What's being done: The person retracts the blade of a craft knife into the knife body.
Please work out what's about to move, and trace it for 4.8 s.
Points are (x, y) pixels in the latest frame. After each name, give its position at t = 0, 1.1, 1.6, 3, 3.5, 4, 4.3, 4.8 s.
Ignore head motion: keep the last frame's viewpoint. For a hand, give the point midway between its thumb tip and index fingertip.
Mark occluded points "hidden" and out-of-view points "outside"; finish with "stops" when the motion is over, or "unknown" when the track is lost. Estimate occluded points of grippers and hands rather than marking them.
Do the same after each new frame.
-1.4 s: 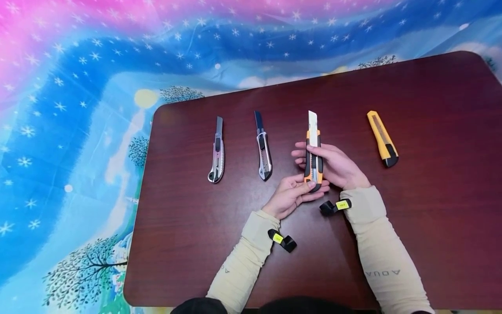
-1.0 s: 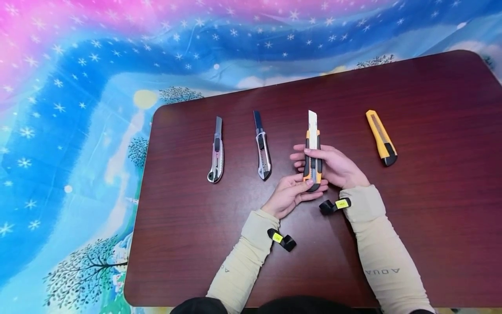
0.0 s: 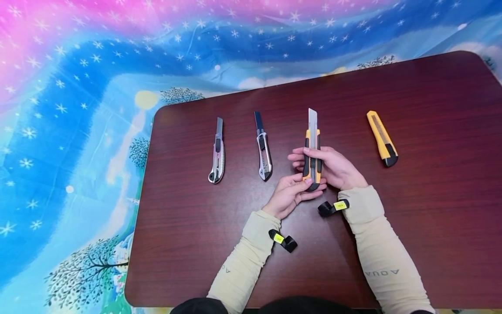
left hand: (319, 178) (317, 175) (315, 173) (316, 172) (311, 169) (309, 168) stops

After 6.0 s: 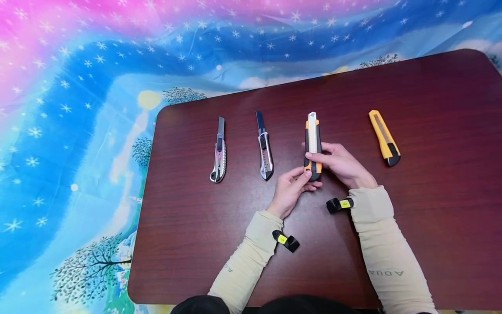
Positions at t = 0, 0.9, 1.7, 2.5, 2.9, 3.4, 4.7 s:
silver craft knife with black grip: (265, 149) (265, 149) (264, 149) (267, 149) (265, 148) (268, 145) (288, 158)
left hand: (316, 169) (278, 158) (271, 164) (270, 163) (272, 162) (277, 166) (299, 179)
right hand: (308, 152) (327, 145) (330, 145) (331, 142) (333, 136) (304, 124) (281, 147)

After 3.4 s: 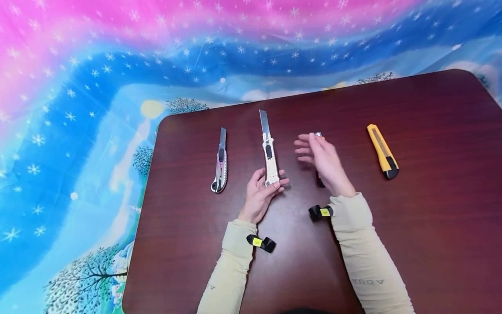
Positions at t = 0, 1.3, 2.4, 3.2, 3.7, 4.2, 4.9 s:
silver craft knife with black grip: (270, 155) (289, 168) (287, 167) stops
left hand: (279, 176) (300, 188) (293, 180) stops
right hand: (306, 135) (283, 157) (279, 157) (278, 158) (277, 158) (276, 159) (276, 162)

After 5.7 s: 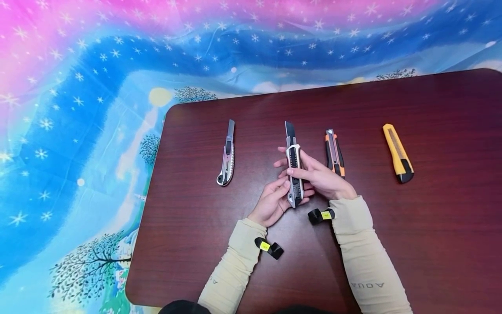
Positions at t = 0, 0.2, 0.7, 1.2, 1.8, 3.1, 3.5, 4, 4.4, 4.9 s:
silver craft knife with black grip: (295, 168) (294, 168) (294, 169) (290, 164) stops
left hand: (300, 178) (299, 177) (298, 177) (293, 172) (292, 171) (290, 171) stops

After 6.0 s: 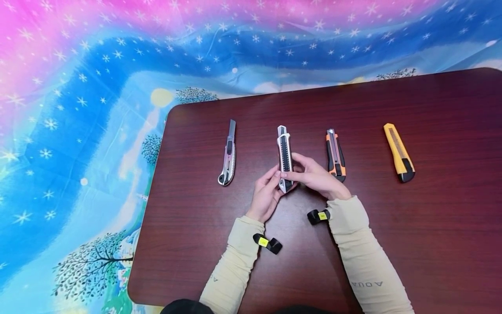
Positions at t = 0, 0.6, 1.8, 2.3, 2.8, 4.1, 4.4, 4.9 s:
right hand: (282, 167) (287, 159) (291, 161) stops

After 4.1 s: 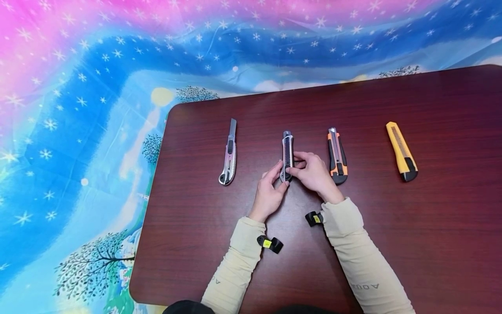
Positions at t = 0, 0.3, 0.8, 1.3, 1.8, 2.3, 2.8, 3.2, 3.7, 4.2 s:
slim all-silver craft knife: (230, 154) (230, 154) (230, 154) (230, 154) (230, 154) (230, 154) (231, 153) (232, 153) (234, 150) (290, 148)
left hand: (288, 171) (288, 171) (288, 171) (289, 172) (288, 171) (234, 161) (229, 164) (232, 165) (236, 160) (285, 169)
right hand: (293, 160) (294, 160) (294, 160) (294, 160) (294, 159) (295, 155) (297, 155) (295, 156) (297, 151) (298, 140)

